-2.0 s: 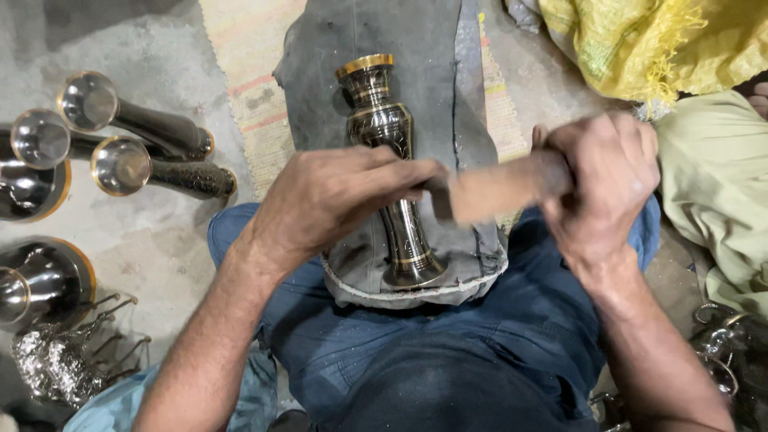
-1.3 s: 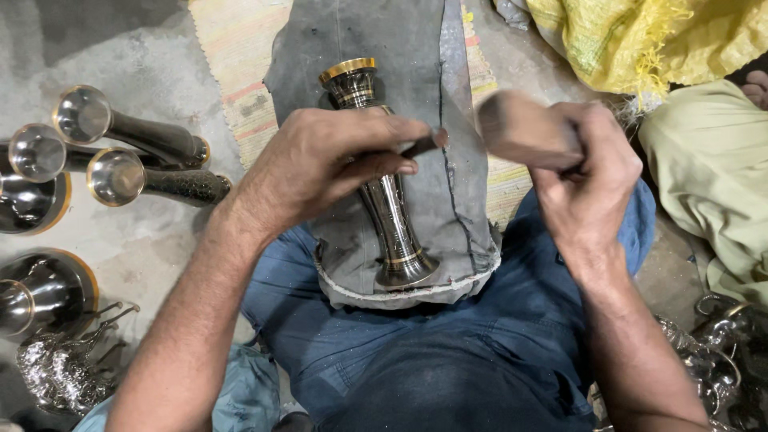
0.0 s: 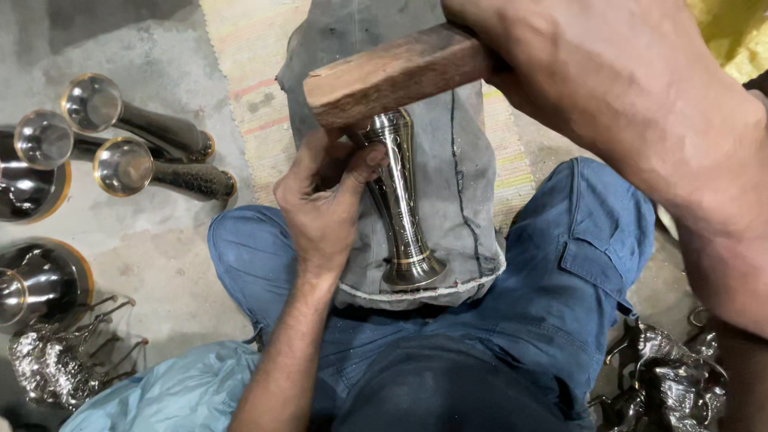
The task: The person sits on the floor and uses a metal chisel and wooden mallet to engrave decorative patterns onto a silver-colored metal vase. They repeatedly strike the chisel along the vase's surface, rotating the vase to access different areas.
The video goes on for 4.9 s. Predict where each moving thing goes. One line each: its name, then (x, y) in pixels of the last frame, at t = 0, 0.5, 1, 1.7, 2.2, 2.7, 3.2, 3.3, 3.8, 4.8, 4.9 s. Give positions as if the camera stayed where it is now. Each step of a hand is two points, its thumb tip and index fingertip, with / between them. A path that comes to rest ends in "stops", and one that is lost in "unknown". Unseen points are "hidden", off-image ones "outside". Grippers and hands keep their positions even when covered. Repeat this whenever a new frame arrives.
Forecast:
wooden block mallet: (408, 72) (409, 76) (410, 80) (534, 87) (515, 145) (585, 131) (555, 136) (528, 139) (460, 69) (376, 101) (365, 115)
metal chisel: (355, 139) (347, 158) (366, 142) (415, 135) (428, 155) (445, 147) (441, 148) (422, 141) (390, 126) hidden hidden
left hand: (374, 154)/(350, 124) (375, 159)/(346, 157) (389, 154)/(360, 133) (424, 163)/(413, 128) (418, 180)/(429, 140) (433, 170)/(450, 130) (426, 170)/(442, 137) (417, 167)/(427, 128) (402, 151)/(395, 116) (382, 158)/(359, 161) (379, 159)/(355, 152)

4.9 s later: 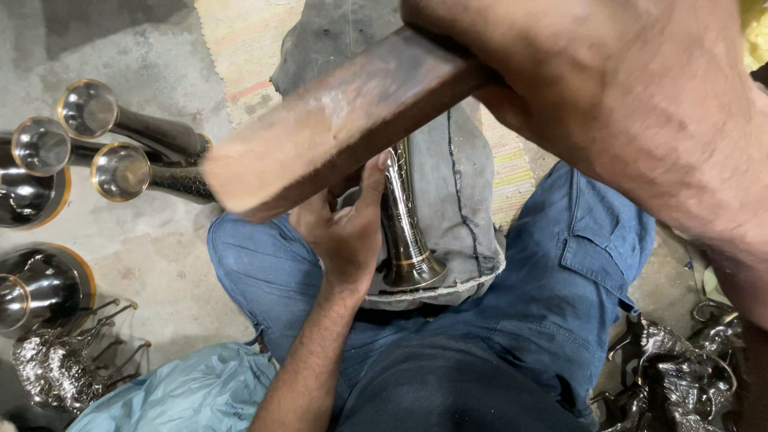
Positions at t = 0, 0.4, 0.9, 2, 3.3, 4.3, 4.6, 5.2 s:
wooden block mallet: (360, 116) (410, 103) (510, 35) (544, 169) (398, 76) (370, 113) (389, 84) (424, 51)
metal chisel: hidden hidden (411, 113) (445, 162) (355, 147) (361, 150) (363, 151) (381, 120)
left hand: (377, 159)/(352, 153) (387, 157)/(363, 141) (419, 144)/(407, 107) (429, 175)/(449, 151) (372, 154)/(352, 148) (381, 159)/(366, 158) (383, 154)/(362, 149) (398, 145)/(385, 117)
right hand: (471, 61)/(457, 34) (511, 57)/(501, 32) (518, 104)/(542, 52) (521, 175)/(543, 163) (480, 17)/(464, 2) (485, 43)/(467, 25) (496, 56)/(489, 29) (521, 91)/(532, 51)

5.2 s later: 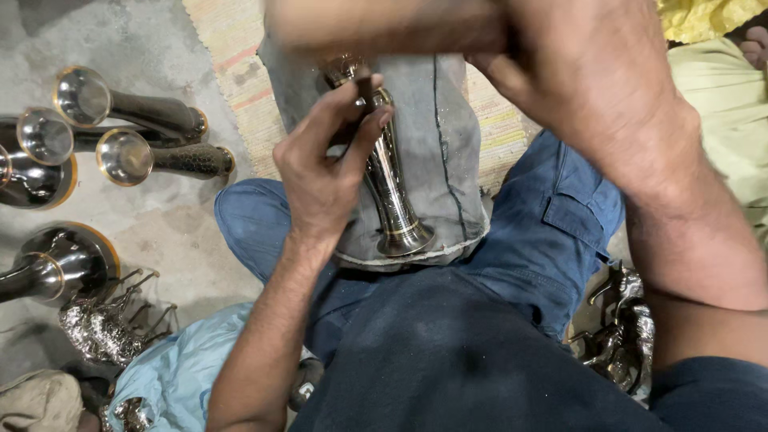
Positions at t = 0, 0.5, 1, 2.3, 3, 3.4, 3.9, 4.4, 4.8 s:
wooden block mallet: (402, 22) (495, 37) (584, 99) (321, 53) (298, 129) (402, 53) (486, 32) (497, 141) (479, 142)
metal chisel: (365, 94) (385, 84) (419, 114) (329, 110) (345, 105) (355, 102) (371, 96) (420, 137) (408, 143)
left hand: (383, 117)/(369, 90) (392, 115)/(388, 67) (412, 138)/(440, 103) (348, 119)/(329, 102) (347, 139)/(336, 130) (371, 117)/(355, 95) (384, 123)/(380, 87) (393, 144)/(415, 117) (372, 146)/(413, 123)
right hand: (501, 59)/(508, 18) (481, 86)/(522, 40) (523, 100)/(546, 94) (446, 38)/(457, 8) (389, 60)/(381, 40) (464, 71)/(457, 20) (507, 75)/(520, 26) (503, 112)/(522, 112) (489, 100)/(511, 98)

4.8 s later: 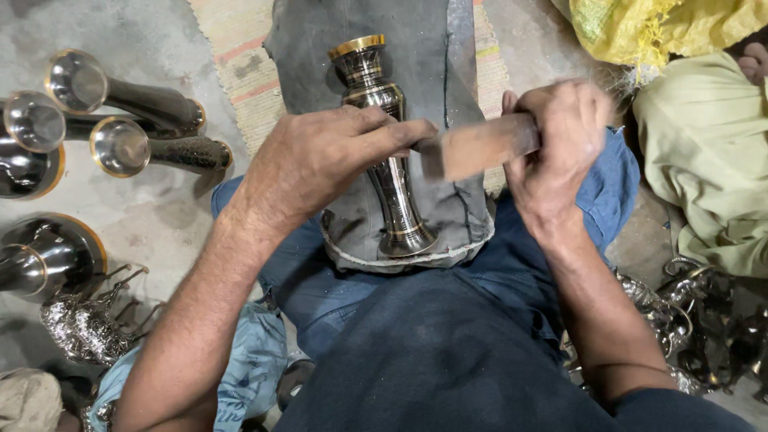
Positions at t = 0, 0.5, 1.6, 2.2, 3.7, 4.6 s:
wooden block mallet: (486, 145) (373, 67) (506, 91) (439, 21) (491, 123) (493, 99)
metal chisel: (416, 144) (268, 60) (436, 99) (381, 74) (417, 117) (409, 105)
left hand: (379, 146)/(423, 124) (289, 70)/(273, 41) (429, 119)/(448, 80) (391, 102)/(373, 81) (410, 140)/(426, 101) (404, 125)/(419, 87)
right hand: (497, 103)/(520, 103) (364, 143)/(399, 36) (517, 109)/(540, 85) (501, 53)/(520, 11) (511, 127)/(530, 107) (531, 96)/(540, 84)

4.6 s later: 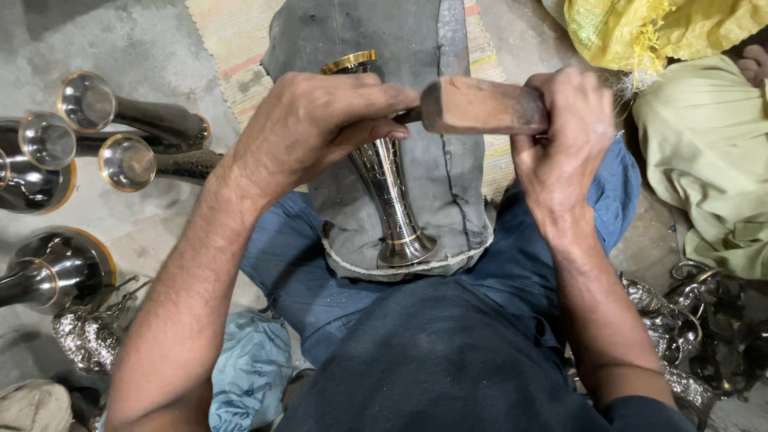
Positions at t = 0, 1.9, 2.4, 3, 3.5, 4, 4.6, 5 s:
wooden block mallet: (490, 108) hidden (432, 42) (435, 54) (542, 84) (515, 121) (490, 147) (563, 96)
metal chisel: (404, 116) (371, 105) (359, 99) (366, 101) (417, 116) (418, 120) (419, 140) (407, 125)
left hand: (401, 136)/(414, 99) (382, 127)/(368, 104) (366, 120)/(351, 90) (379, 117)/(364, 93) (410, 143)/(419, 105) (410, 143)/(424, 104) (409, 159)/(428, 124) (401, 147)/(410, 107)

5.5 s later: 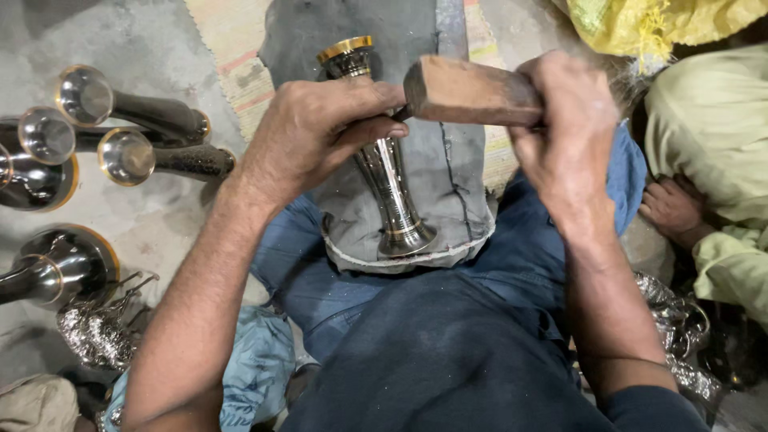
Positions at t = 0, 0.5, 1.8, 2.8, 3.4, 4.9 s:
wooden block mallet: (480, 94) (339, 90) outside outside (546, 70) (364, 29)
metal chisel: (400, 114) (261, 135) (326, 92) (372, 66) (420, 93) (330, 108)
left hand: (402, 137)/(407, 100) (283, 136)/(274, 121) (347, 102)/(309, 78) (385, 95)/(369, 58) (413, 119)/(427, 70) (355, 112)/(320, 101)
right hand: (516, 113)/(533, 92) (369, 133)/(382, 25) (437, 43)/outside (499, 24)/outside (509, 97)/(532, 86) (479, 2)/outside

